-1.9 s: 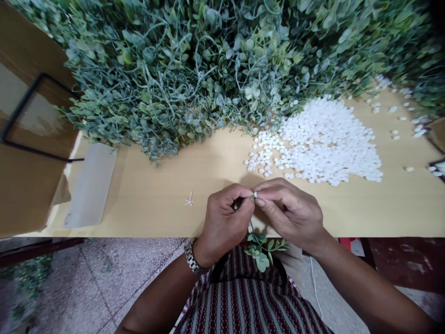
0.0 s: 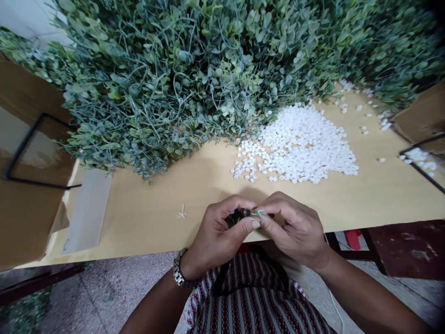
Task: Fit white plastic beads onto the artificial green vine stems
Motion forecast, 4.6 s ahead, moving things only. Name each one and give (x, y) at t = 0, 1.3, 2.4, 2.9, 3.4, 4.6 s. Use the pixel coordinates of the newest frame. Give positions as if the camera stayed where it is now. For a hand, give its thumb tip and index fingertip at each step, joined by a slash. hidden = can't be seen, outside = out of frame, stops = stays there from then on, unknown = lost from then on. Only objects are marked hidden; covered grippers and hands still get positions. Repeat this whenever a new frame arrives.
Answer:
green vine sprig: (246, 215) (237, 206) (245, 206) stops
white plastic bead: hidden hidden (267, 214) (266, 214) (261, 215) (255, 193)
left hand: (260, 221)/(259, 217) (239, 205)/(239, 208) (255, 210)/(258, 218) (255, 212)/(257, 219) (252, 215)/(257, 219) (252, 241)/(263, 226)
right hand: (257, 216)/(255, 221) (264, 198)/(258, 202) (265, 211)/(266, 211) (264, 211)/(265, 213) (262, 213)/(260, 214) (254, 208)/(261, 209)

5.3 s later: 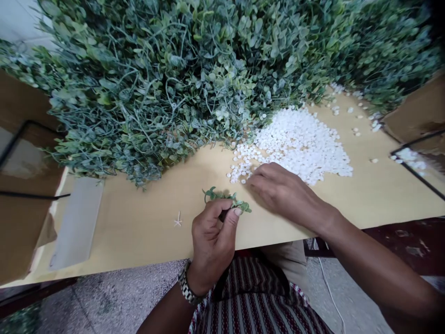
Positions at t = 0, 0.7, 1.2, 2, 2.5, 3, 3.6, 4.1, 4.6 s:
green vine sprig: (228, 201) (232, 212) (231, 212) (231, 213) (231, 213) (230, 210) (230, 287) hidden hidden
left hand: (238, 210)/(239, 209) (250, 213)/(255, 214) (246, 211)/(252, 220) (245, 212)/(252, 222) (246, 212)/(253, 220) (246, 210)/(255, 219) outside unknown
right hand: (258, 185)/(249, 186) (254, 204)/(258, 203) (254, 205)/(257, 205) (254, 207)/(255, 209) (254, 208)/(254, 212) (254, 209)/(251, 212) (290, 195)/(286, 194) (263, 197)/(253, 195) (209, 131)/(207, 134)

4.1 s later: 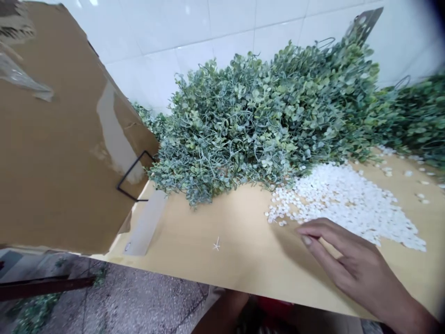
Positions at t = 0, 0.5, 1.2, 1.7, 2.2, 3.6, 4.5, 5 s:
green vine sprig: hidden hidden (262, 234) (261, 241) (253, 241) (278, 263) (282, 267) (282, 267)
green vine sprig: hidden hidden (270, 204) (275, 207) (244, 191) (249, 198) stops
right hand: (306, 240)/(296, 235) (256, 172)/(253, 173) (272, 263)/(275, 273) (285, 212)/(277, 196) (254, 191)/(246, 193) (292, 248)/(291, 252) (295, 253)/(295, 255) (294, 252)/(295, 253)

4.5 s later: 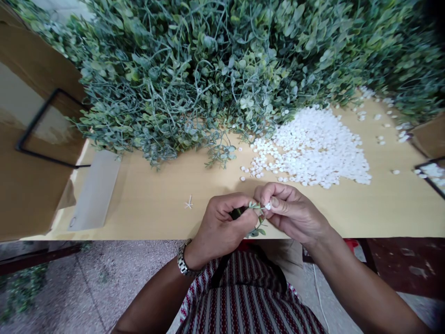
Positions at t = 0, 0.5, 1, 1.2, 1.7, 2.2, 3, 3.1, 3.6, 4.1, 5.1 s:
green vine sprig: (253, 218) (253, 218) (255, 218) (255, 217) (254, 220) (243, 218) (240, 224) (243, 225) (245, 228) (245, 233) (250, 218)
white plastic bead: (268, 206) (267, 205) (264, 204) (264, 203) (261, 204) (254, 205) (254, 211) (257, 215) hidden hidden hidden
left hand: (256, 213)/(256, 227) (255, 212)/(260, 225) (256, 209)/(254, 228) (257, 208)/(253, 228) (254, 207)/(260, 220) (244, 202)/(238, 195) (252, 211)/(240, 205) (253, 212)/(243, 209) (256, 214)/(248, 207) (258, 217)/(252, 213) (250, 211)/(256, 212)
right hand: (267, 204)/(267, 205) (266, 202)/(266, 204) (264, 199)/(264, 202) (263, 198)/(263, 202) (261, 199)/(261, 200) (260, 201)/(252, 203) (250, 201)/(259, 196) (252, 204)/(256, 197) (255, 216)/(257, 208) (259, 208)/(256, 201) (260, 207)/(257, 206)

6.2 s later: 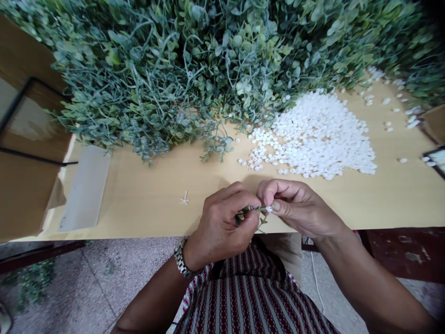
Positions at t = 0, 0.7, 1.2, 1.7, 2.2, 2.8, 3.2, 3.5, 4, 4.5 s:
green vine sprig: (250, 215) (256, 219) (256, 220) (248, 211) (252, 213) (252, 211) (251, 196) (250, 194) (251, 200) (254, 204)
white plastic bead: (269, 209) (267, 207) (265, 206) (255, 190) (253, 179) hidden hidden hidden hidden hidden
white plastic bead: hidden hidden hidden hidden hidden hidden hidden hidden (278, 190) (271, 198)
left hand: (255, 210)/(265, 214) (257, 207)/(265, 214) (254, 205)/(263, 213) (249, 196)/(253, 199) (251, 190)/(259, 185) (266, 218)/(264, 199) (250, 202)/(260, 202) (247, 196)/(259, 198) (256, 200)/(262, 207) (258, 203)/(263, 215)
right hand: (268, 206)/(268, 208) (266, 204)/(265, 206) (263, 203)/(263, 205) (267, 192)/(262, 187) (261, 205)/(262, 211) (265, 200)/(263, 208) (285, 186)/(276, 188) (284, 168)/(280, 172) (277, 191)/(273, 191) (270, 197)/(267, 200)

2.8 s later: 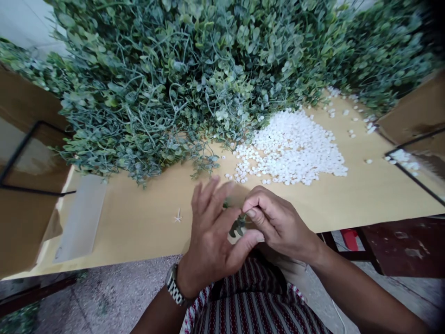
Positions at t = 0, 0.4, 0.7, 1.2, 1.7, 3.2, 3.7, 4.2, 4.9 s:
green vine sprig: (238, 222) (237, 208) (236, 206) (237, 212) (240, 215) (242, 214) hidden hidden hidden
green vine sprig: (204, 162) (204, 162) (204, 162) (204, 162) (204, 162) (204, 162) (204, 162) (204, 162) (220, 162)
white plastic bead: hidden hidden hidden (258, 201) (253, 209) (245, 209) hidden hidden hidden
left hand: (252, 227)/(248, 210) (237, 214)/(245, 213) (234, 209)/(244, 210) (241, 211)/(247, 217) (243, 214)/(248, 225) (241, 208)/(243, 222) (272, 257)/(275, 277) (270, 313)/(249, 323) (202, 217)/(211, 215)
right hand: (248, 211)/(247, 218) (265, 196)/(259, 199) (267, 179)/(265, 183) (257, 201)/(254, 202) (252, 208)/(250, 210) (243, 209)/(244, 211) (283, 197)/(277, 197) (269, 202)/(261, 202) (227, 146)/(228, 153)

